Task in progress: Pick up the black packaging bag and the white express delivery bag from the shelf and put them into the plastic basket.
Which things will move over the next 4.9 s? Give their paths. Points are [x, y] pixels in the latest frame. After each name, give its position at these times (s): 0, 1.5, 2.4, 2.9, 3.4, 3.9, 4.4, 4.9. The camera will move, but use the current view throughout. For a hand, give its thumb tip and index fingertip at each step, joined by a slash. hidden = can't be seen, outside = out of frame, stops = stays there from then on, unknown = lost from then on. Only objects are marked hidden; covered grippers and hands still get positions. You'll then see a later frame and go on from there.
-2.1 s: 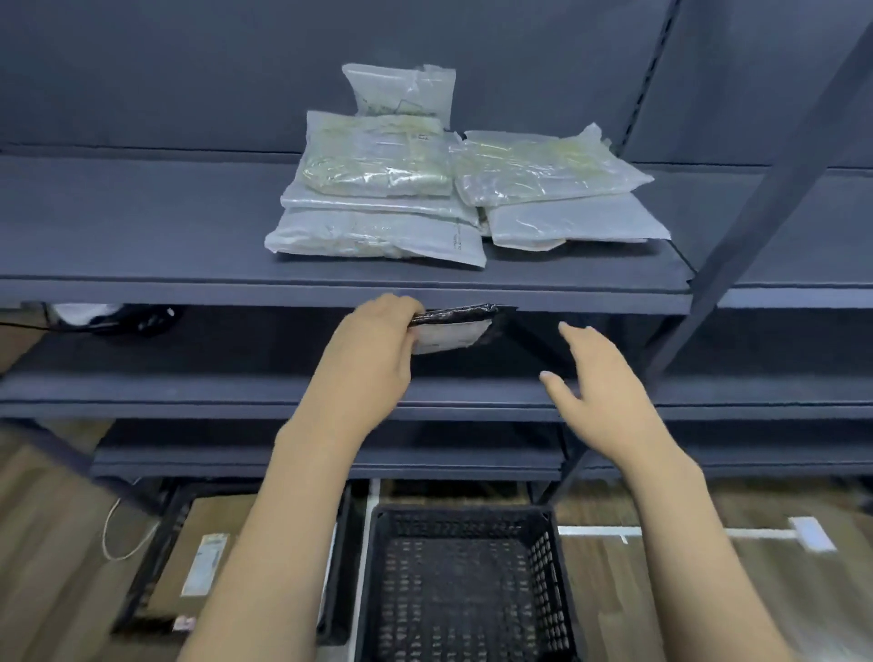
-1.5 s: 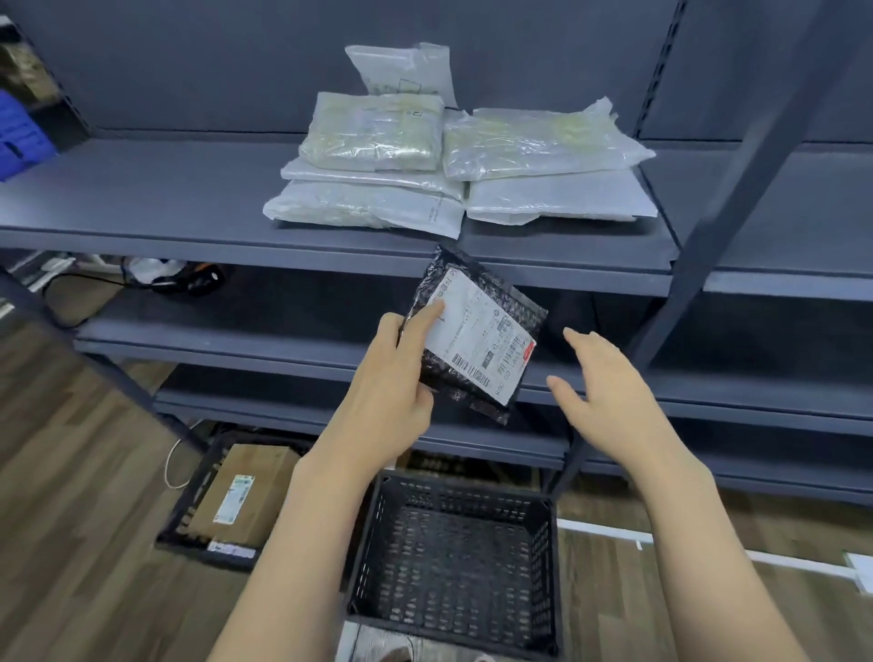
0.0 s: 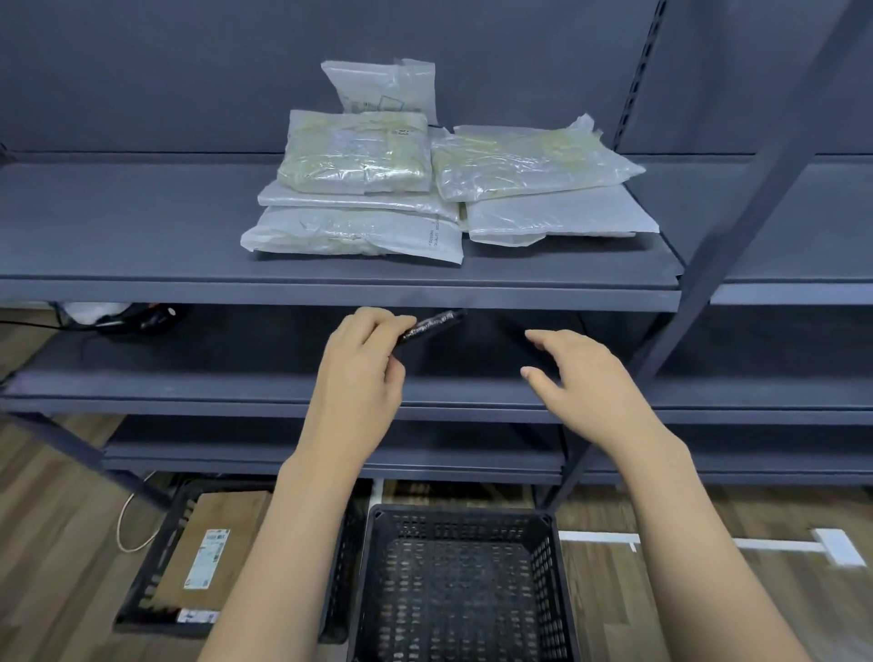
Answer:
small black packaging bag with white label: [426, 328] [489, 335] [453, 418] [405, 441] [373, 417] [365, 474] [410, 575] [420, 581]
left hand: [381, 359]/[406, 323] [444, 392]/[456, 367] [438, 431]/[452, 390] [383, 424]/[398, 403] [390, 457]/[398, 419] [390, 539]/[390, 509] [421, 603]/[408, 591] [419, 584]/[409, 571]
right hand: [524, 361]/[524, 320] [546, 347]/[536, 309] [514, 409]/[516, 385] [519, 451]/[515, 429] [495, 439]/[517, 395] [482, 524]/[495, 486] [478, 614]/[481, 597] [468, 610]/[467, 589]

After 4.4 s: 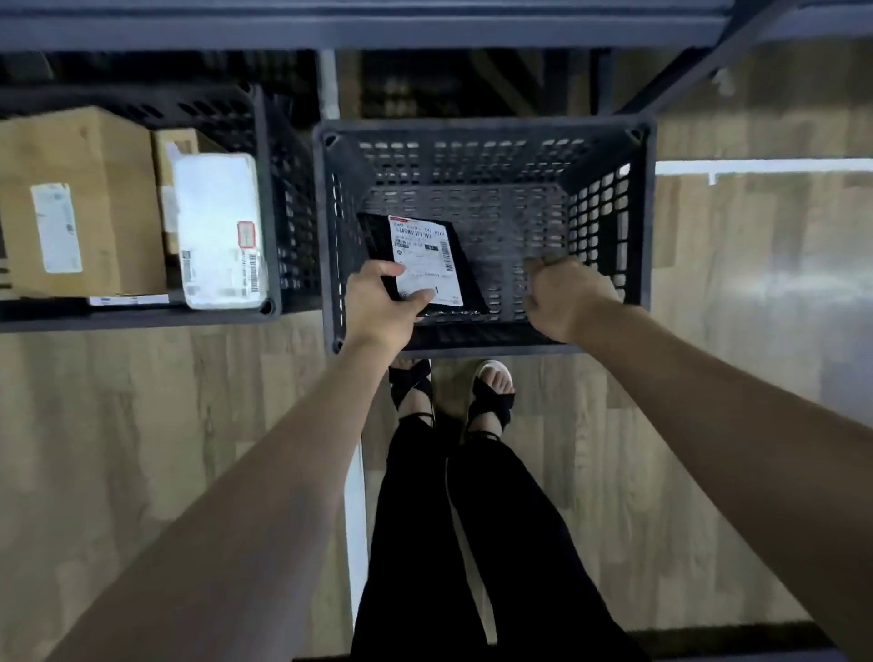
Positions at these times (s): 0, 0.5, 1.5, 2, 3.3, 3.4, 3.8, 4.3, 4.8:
small black packaging bag with white label: [423, 263] [411, 227] [394, 220] stops
left hand: [430, 282]/[403, 265] [416, 246]/[400, 230] [424, 250]/[391, 210] [412, 251]/[388, 212] [417, 255]/[410, 229] [421, 252]/[411, 229] outside unknown
right hand: [530, 291]/[532, 264] [488, 272]/[485, 247] [441, 241]/[433, 212] [450, 242]/[442, 212] [505, 266]/[481, 222] [514, 272]/[492, 223] [725, 189]/outside unknown

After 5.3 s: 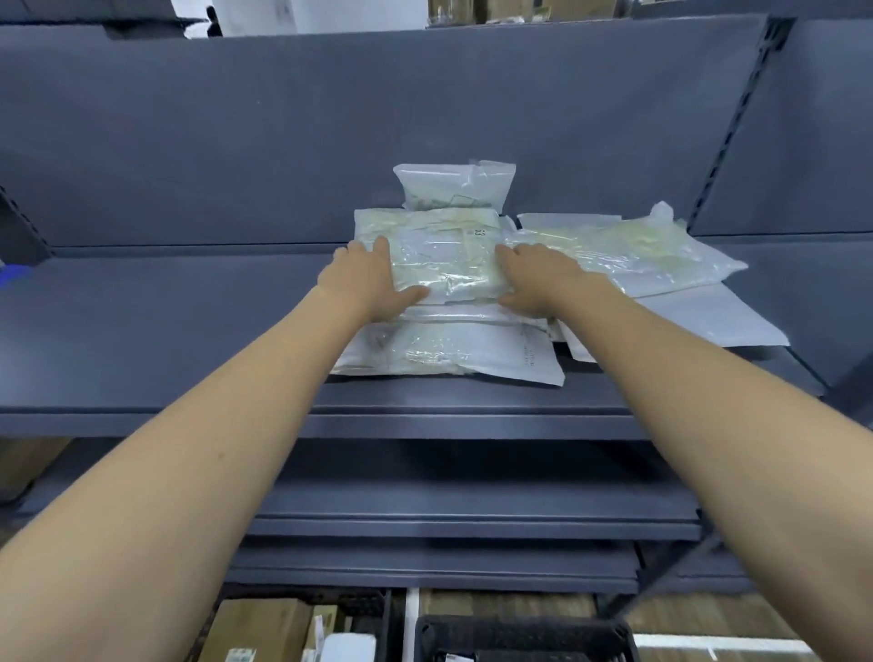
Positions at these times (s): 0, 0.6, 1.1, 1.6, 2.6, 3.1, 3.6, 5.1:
white padded EMS delivery bag: [434, 254] [423, 264] [480, 428] [591, 587] outside [679, 604] [674, 654] outside
left hand: [423, 289]/[378, 243] [416, 301]/[370, 257] [420, 508]/[420, 513] [468, 618]/[454, 575] outside/[496, 526] [475, 617]/[469, 521] [511, 655]/[550, 654] outside/[539, 537]
right hand: [502, 293]/[504, 261] [491, 311]/[503, 274] [586, 515]/[604, 423] [670, 634]/[686, 576] [783, 591]/[786, 542] [819, 557]/[816, 526] [732, 589]/[747, 562] outside/[694, 624]

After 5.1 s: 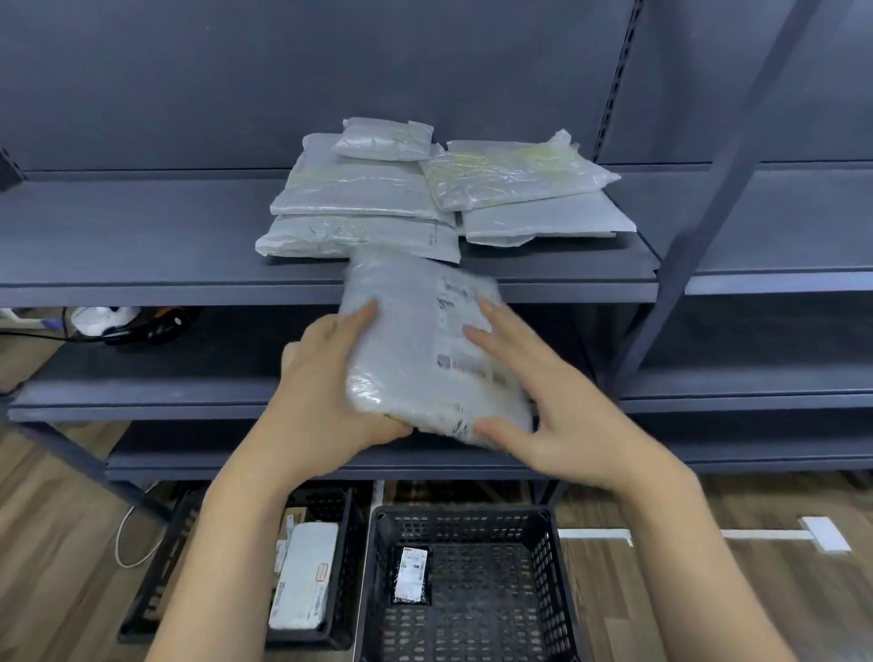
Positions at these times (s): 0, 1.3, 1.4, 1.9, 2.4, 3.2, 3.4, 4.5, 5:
white padded EMS delivery bag: [430, 348] [439, 285] [440, 301] [460, 454] [480, 629] [462, 585] [461, 580] [460, 577] [457, 573]
left hand: [416, 423]/[378, 289] [404, 398]/[382, 328] [407, 409]/[385, 340] [434, 531]/[423, 457] outside/[445, 604] [443, 628]/[443, 582] [435, 621]/[443, 578] [450, 603]/[448, 557] [443, 608]/[448, 579]
right hand: [466, 420]/[460, 322] [464, 399]/[544, 296] [464, 405]/[543, 305] [475, 523]/[523, 443] outside/[508, 600] [470, 634]/[481, 581] [471, 629]/[485, 580] [465, 601]/[462, 562] [472, 619]/[463, 579]

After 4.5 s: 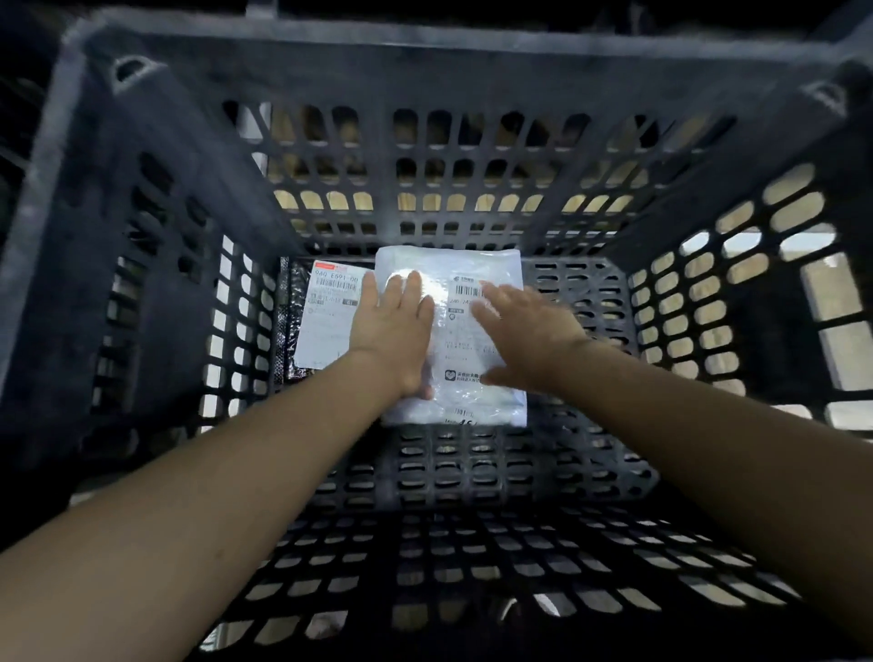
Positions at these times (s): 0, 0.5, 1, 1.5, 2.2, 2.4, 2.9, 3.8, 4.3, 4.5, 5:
left hand: [437, 381]/[431, 282] [420, 391]/[431, 329] [419, 404]/[435, 348] unknown
right hand: [477, 376]/[469, 291] [493, 412]/[470, 330] [509, 417]/[484, 328] unknown

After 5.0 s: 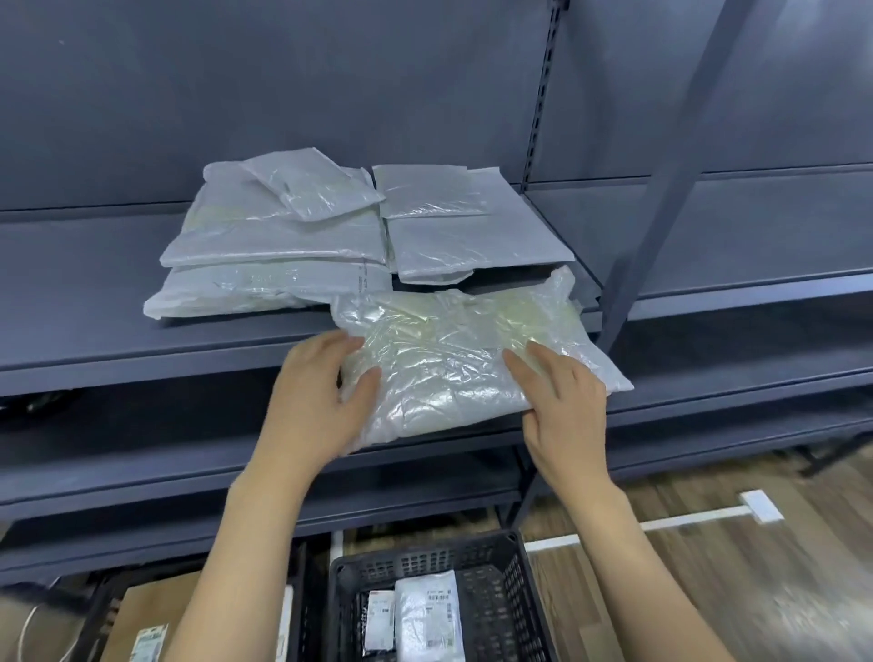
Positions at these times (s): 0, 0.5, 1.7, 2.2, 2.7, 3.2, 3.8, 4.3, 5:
long white delivery bag with red sticker: [467, 359] [438, 414] [382, 393] [381, 399] [285, 435] [336, 429] [342, 488] [339, 464] [359, 376]
left hand: [378, 365]/[362, 327] [369, 395]/[363, 358] [344, 488]/[317, 421] [352, 536]/[317, 377] [292, 439]/[331, 414] [233, 437]/[269, 414] [263, 442]/[290, 446] [269, 424]/[287, 421] [278, 424]/[283, 370]
right hand: [550, 405]/[514, 348] [522, 449]/[488, 397] [485, 439]/[468, 421] [495, 446]/[479, 427] [394, 479]/[423, 436] [476, 435]/[480, 381] [434, 449]/[417, 406] [424, 453]/[405, 430] [440, 411]/[437, 385]

